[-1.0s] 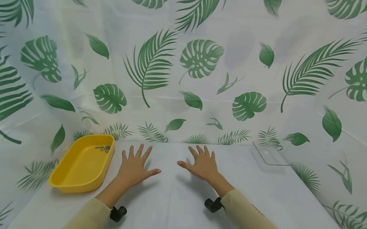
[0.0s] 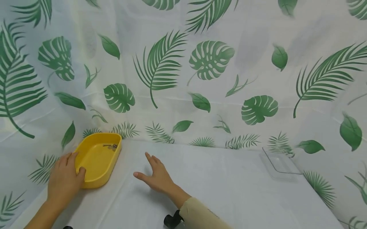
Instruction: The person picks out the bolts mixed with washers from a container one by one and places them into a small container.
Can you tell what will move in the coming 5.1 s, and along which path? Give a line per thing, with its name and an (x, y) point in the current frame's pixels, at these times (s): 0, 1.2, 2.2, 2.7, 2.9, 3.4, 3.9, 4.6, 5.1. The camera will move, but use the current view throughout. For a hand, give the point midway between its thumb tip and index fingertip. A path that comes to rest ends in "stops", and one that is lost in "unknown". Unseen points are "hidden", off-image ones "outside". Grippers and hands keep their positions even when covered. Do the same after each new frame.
yellow plastic tray: (96, 160) (96, 161) (120, 163) (136, 163) (144, 163) (165, 164) (181, 164) (198, 163) (206, 163)
left hand: (87, 159) (74, 167) (105, 166) (120, 166) (128, 166) (149, 166) (167, 165) (187, 165) (195, 164)
right hand: (147, 161) (115, 163) (143, 166) (158, 167) (166, 167) (188, 168) (205, 168) (223, 167) (231, 167)

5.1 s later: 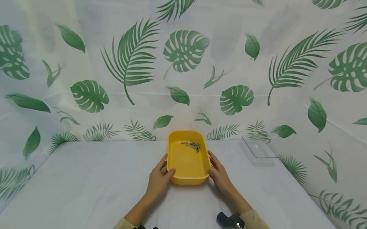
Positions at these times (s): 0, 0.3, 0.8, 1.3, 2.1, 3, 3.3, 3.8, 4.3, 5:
small metal bolt: hidden hidden hidden (186, 157) (177, 160) (177, 160) (177, 161) (177, 161) (177, 161) hidden
left hand: (177, 160) (180, 160) (178, 160) (176, 160) (178, 157) (179, 149) stops
right hand: (213, 159) (216, 159) (216, 156) (215, 156) (218, 157) (219, 157) (223, 150) (210, 141) (194, 143) (184, 154)

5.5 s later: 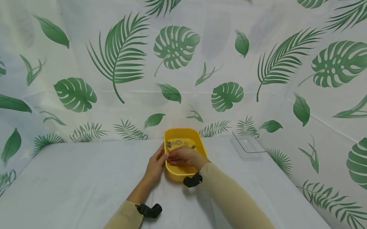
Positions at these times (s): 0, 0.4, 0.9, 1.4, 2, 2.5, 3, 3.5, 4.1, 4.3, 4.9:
small metal bolt: hidden hidden hidden (171, 157) (183, 150) (206, 136) (230, 130) (244, 133) (244, 140) (244, 141) hidden
right hand: (174, 154) (174, 155) (174, 156) (177, 158) (190, 148) (213, 135) (235, 130) (249, 133) (250, 140) (249, 141) (247, 146)

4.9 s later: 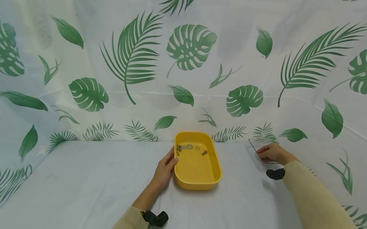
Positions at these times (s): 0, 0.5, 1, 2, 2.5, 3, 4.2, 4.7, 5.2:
right hand: (264, 155) (263, 155) (262, 155) (239, 133) (211, 134) (191, 143) (185, 150) stops

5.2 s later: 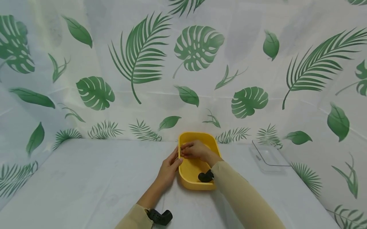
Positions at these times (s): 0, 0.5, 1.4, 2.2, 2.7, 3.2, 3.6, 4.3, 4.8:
small metal bolt: hidden hidden (184, 145) (218, 139) (236, 138) (252, 141) (260, 145) (261, 150) (259, 151)
right hand: (188, 150) (188, 151) (191, 147) (223, 140) (242, 137) (257, 140) (265, 144) (266, 151) (265, 152)

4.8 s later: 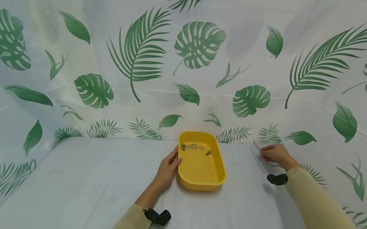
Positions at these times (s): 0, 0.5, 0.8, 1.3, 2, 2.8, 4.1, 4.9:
right hand: (267, 152) (266, 153) (266, 153) (267, 153) (266, 152) (253, 128) (202, 133) (192, 141)

